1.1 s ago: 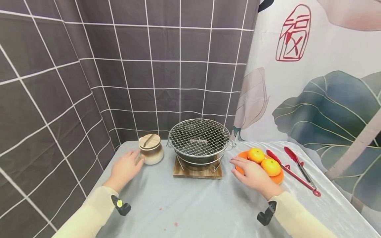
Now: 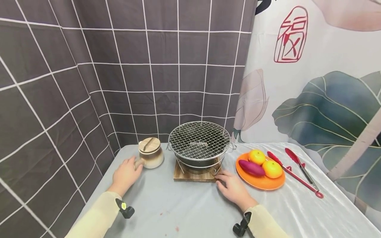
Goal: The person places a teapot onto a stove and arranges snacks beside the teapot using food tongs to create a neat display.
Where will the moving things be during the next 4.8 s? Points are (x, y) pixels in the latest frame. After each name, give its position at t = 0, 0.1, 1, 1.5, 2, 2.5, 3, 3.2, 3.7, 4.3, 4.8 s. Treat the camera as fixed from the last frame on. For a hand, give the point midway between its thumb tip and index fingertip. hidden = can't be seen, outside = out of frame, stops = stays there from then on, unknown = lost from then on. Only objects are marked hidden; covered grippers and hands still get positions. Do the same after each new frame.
cream and brown ceramic teapot: (151, 154) (151, 154) (151, 155) (151, 156) (151, 156) (151, 157) (151, 155) (150, 151) (147, 143) (144, 137) (147, 133)
left hand: (139, 162) (139, 161) (143, 165) (143, 166) (142, 167) (143, 166) (143, 164) (142, 161) (137, 153) (133, 147) (136, 143)

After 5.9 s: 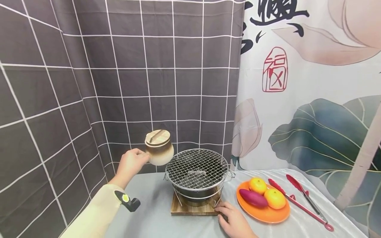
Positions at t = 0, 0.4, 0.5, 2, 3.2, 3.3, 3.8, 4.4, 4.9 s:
cream and brown ceramic teapot: (160, 149) (164, 147) (167, 146) (181, 148) stops
left hand: (148, 158) (153, 155) (156, 154) (172, 156) (173, 156) (173, 156) (173, 155) (166, 150) (156, 154)

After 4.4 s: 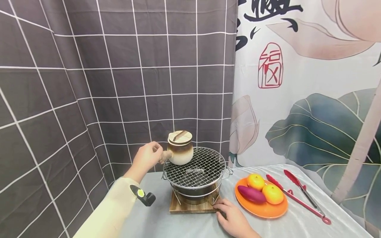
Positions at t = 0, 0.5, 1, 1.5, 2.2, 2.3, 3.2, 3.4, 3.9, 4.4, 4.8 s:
left hand: (162, 150) (152, 154) (154, 167) (159, 182) (173, 200) (175, 201) (183, 209) (184, 212) stops

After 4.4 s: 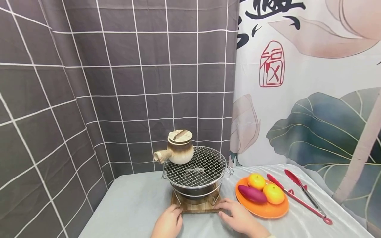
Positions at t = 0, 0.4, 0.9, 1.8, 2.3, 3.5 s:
red-tipped metal tongs: (298, 199) (298, 199) (298, 199) (298, 199) (292, 196) (290, 194)
right hand: (219, 212) (243, 202) (277, 191) (309, 192) (308, 202) (306, 202)

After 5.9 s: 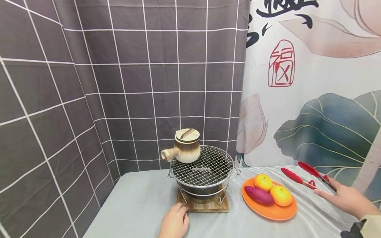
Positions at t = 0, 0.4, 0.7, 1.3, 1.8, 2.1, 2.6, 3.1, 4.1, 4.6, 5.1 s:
red-tipped metal tongs: (310, 185) (316, 189) (316, 190) (319, 204) (316, 212) (314, 214) (310, 214) (311, 213) (318, 204) (314, 195) (306, 185)
orange mandarin: (281, 196) (281, 196) (281, 196) (281, 196) (281, 196) (281, 196) (281, 195) (281, 195) (286, 187) (283, 179) (277, 171)
right hand: (329, 188) (335, 191) (335, 190) (336, 201) (331, 207) (327, 209) (323, 210) (323, 210) (333, 202) (327, 191) (320, 181)

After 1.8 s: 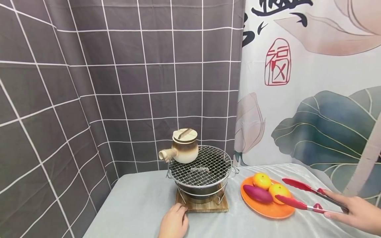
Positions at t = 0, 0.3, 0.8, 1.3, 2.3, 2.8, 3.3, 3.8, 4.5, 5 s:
red-tipped metal tongs: (315, 209) (312, 211) (309, 211) (309, 211) (316, 201) (312, 192) (304, 182) (294, 173) (279, 164) (272, 157)
orange mandarin: (279, 192) (279, 192) (280, 193) (279, 194) (285, 185) (281, 177) (275, 169) (267, 161) (254, 153) (249, 147)
right hand: (329, 203) (325, 206) (322, 207) (322, 207) (331, 198) (325, 187) (318, 178) (307, 169) (291, 162) (284, 155)

